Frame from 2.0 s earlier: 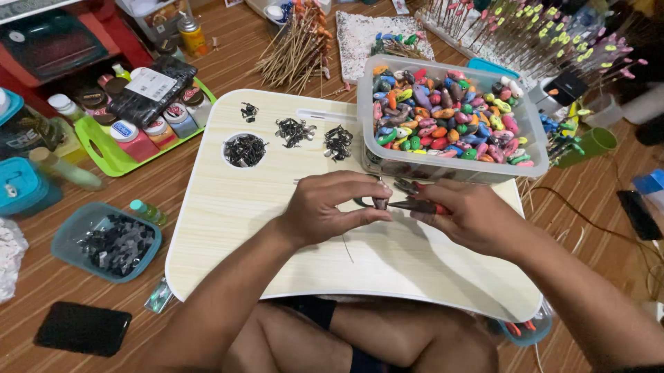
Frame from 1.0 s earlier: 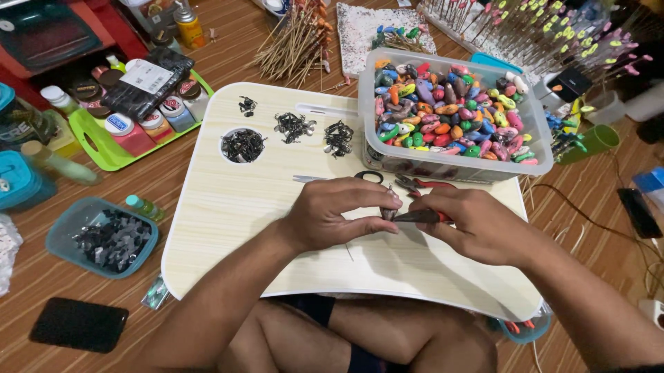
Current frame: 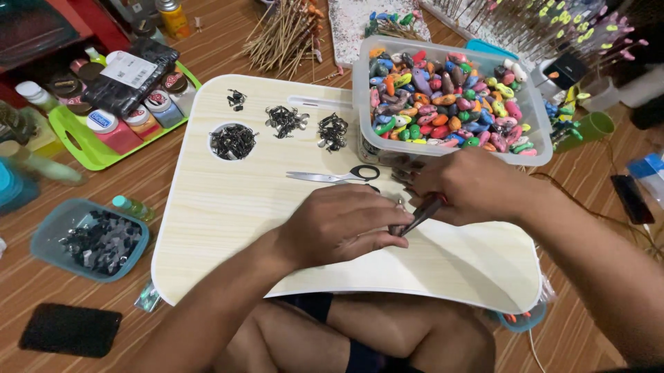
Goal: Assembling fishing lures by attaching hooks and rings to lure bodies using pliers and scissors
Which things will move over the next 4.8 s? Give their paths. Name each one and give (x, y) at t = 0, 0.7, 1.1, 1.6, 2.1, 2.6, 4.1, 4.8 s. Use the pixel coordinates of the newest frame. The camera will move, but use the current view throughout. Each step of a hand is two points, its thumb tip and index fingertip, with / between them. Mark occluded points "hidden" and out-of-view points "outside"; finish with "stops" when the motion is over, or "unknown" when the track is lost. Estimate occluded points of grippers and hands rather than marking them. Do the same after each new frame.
red-handled needle-nose pliers: (428, 208) (428, 213) (436, 212) (449, 210) (445, 199) (439, 189) (408, 192) (408, 192)
mottled pinkish-brown lure body: (397, 227) (402, 238) (398, 222) (389, 212) (384, 205) (380, 199) (374, 173) (378, 174)
left hand: (402, 240)/(408, 217) (409, 251)/(416, 233) (406, 233)/(406, 210) (394, 215)/(393, 201) (389, 204)/(390, 196) (383, 200)/(383, 188) (375, 182)/(379, 162) (374, 178)/(382, 162)
right hand: (429, 214)/(443, 201) (417, 220)/(428, 209) (444, 212)/(442, 201) (475, 204)/(476, 188) (470, 195)/(485, 188) (460, 170)/(469, 159) (383, 180)/(383, 166) (376, 184)/(382, 171)

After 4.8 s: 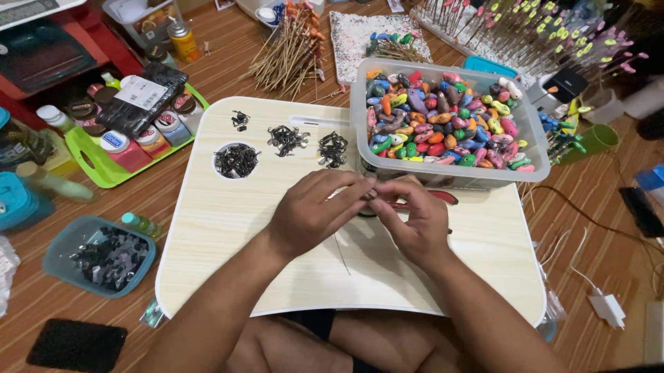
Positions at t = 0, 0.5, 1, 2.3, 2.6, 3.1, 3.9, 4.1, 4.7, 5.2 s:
mottled pinkish-brown lure body: (371, 193) (375, 194) (372, 197) (368, 199) (366, 200) (354, 197) (323, 175) (322, 175) (283, 205) (283, 204)
thin piece of line: (338, 245) (338, 245) (338, 245) (338, 245) (338, 245) (338, 245) (338, 245) (338, 245) (334, 247) (327, 255)
left hand: (366, 197)/(373, 181) (366, 200)/(377, 181) (370, 206)/(378, 185) (357, 197)/(363, 179) (354, 192)/(365, 181) (337, 175)/(356, 180) (294, 142)/(326, 158) (294, 141)/(326, 159) (286, 169)/(290, 189) (281, 169)/(285, 184)
right hand: (371, 202)/(376, 189) (383, 206)/(387, 185) (385, 208)/(389, 188) (375, 220)/(387, 203) (369, 220)/(387, 209) (363, 214)/(381, 196) (381, 209)/(385, 194) (383, 215)/(385, 196) (344, 247)/(336, 231) (333, 249)/(327, 245)

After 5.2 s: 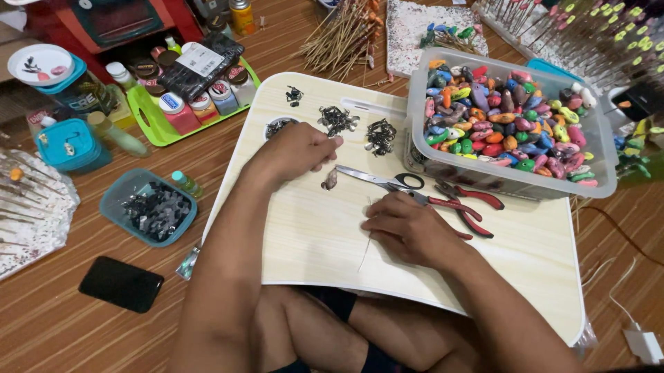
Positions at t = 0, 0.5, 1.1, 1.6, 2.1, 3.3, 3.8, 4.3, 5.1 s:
left hand: (334, 146)/(334, 161) (299, 108)/(299, 107) (334, 170)/(331, 161) (301, 131)/(297, 125) (291, 123)/(293, 125) (288, 125)/(283, 124) (281, 117)/(279, 121) (289, 118)/(288, 119) (283, 120)/(288, 116)
right hand: (373, 232)/(367, 227) (353, 237)/(353, 231) (386, 187)/(386, 182) (407, 174)/(402, 169) (422, 167)/(416, 159) (431, 161)/(426, 156) stops

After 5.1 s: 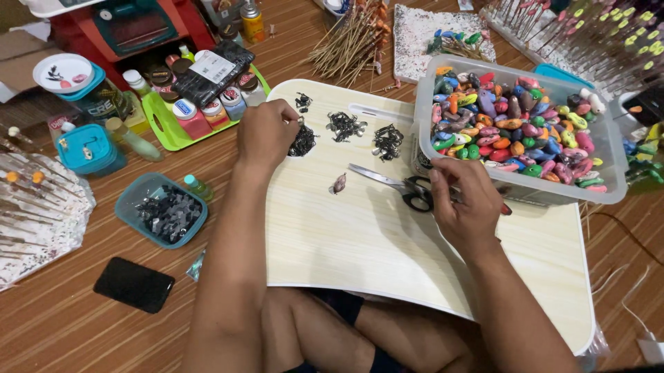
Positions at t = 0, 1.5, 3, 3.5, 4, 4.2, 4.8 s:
thin piece of line: hidden (414, 178) hidden (423, 181) (439, 181) (466, 189) (516, 220)
dark hook with spinner blade: (300, 121) (403, 172) (408, 184) (419, 186) (436, 187) (466, 187) (516, 215)
left hand: (291, 125)/(296, 120) (390, 173)/(394, 162) (305, 138)/(302, 138) (408, 187)/(410, 178) (428, 186)/(428, 184) (455, 192)/(454, 190) (509, 224)/(504, 223)
right hand: (435, 167)/(432, 159) (418, 185)/(423, 170) (421, 187)/(421, 177) (430, 189)/(430, 180) (444, 182)/(449, 171) (475, 187)/(485, 181) (513, 226)/(517, 230)

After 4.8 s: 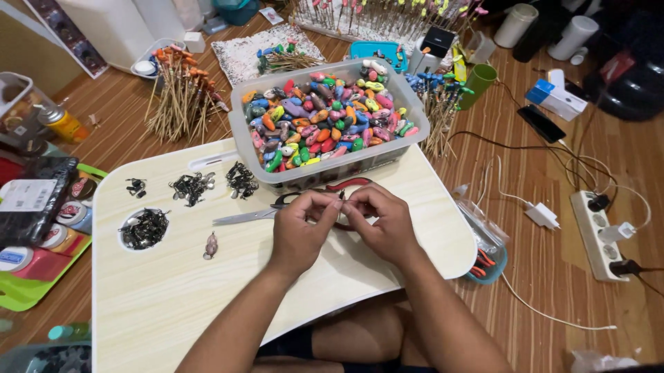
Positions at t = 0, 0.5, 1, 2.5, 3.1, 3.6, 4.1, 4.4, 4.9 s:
thin piece of line: (343, 201) (337, 205) (376, 197) (326, 211) (325, 200) (326, 203) (326, 210) (326, 208) (307, 228)
dark hook with spinner blade: (341, 197) (332, 202) (328, 197) (328, 220) (323, 194) (322, 202) (329, 217) (327, 220) (303, 249)
left hand: (341, 207)/(339, 207) (333, 206)/(332, 191) (328, 205)/(322, 184) (320, 206)/(320, 196) (319, 206)/(319, 196) (313, 201)/(314, 203) (318, 214)/(320, 217) (320, 214)/(323, 213) (297, 240)/(296, 233)
right hand: (342, 208)/(347, 209) (338, 213)/(342, 213) (392, 197)/(378, 196) (342, 211)/(336, 189) (327, 213)/(319, 194) (330, 203)/(328, 195) (331, 216)/(330, 211) (330, 215)/(329, 208) (312, 229)/(308, 223)

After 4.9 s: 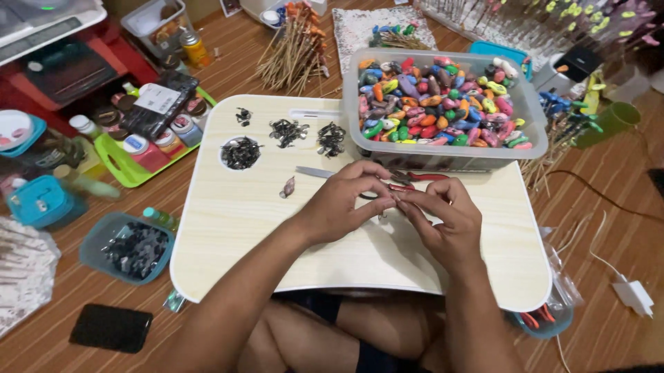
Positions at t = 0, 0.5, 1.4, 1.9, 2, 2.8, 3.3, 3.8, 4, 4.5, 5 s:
red-handled needle-nose pliers: (403, 191) (385, 198) (452, 152) (391, 191) (391, 191) (380, 190) (388, 211) (397, 223) (399, 218) (409, 209) (411, 209)
mottled pinkish-brown lure body: (288, 186) (283, 184) (352, 164) (340, 177) (341, 178) (345, 187) (362, 214) (370, 241) (372, 236) (361, 220) (356, 213)
thin piece of line: (395, 199) (362, 219) stops
dark hook with spinner blade: (383, 218) (352, 225) (352, 225) (352, 225) (352, 225) (352, 225) hidden hidden hidden hidden hidden
left hand: (389, 205)/(388, 198) (290, 195)/(285, 179) (355, 176)/(359, 149) (347, 185)/(348, 163) (346, 186)/(346, 166) (349, 196)/(349, 177) (362, 227)/(369, 206) (374, 249)/(380, 232) (372, 245)/(379, 227) (363, 225)/(361, 207) (359, 219)/(358, 202)
right hand: (401, 202)/(401, 194) (381, 212)/(375, 200) (416, 178)/(409, 173) (389, 205)/(375, 191) (389, 202)/(373, 193) (393, 201)/(376, 189) (388, 219)/(385, 220) (402, 233)/(406, 218) (399, 226)/(405, 213) (431, 212)/(425, 194) (439, 216)/(436, 195)

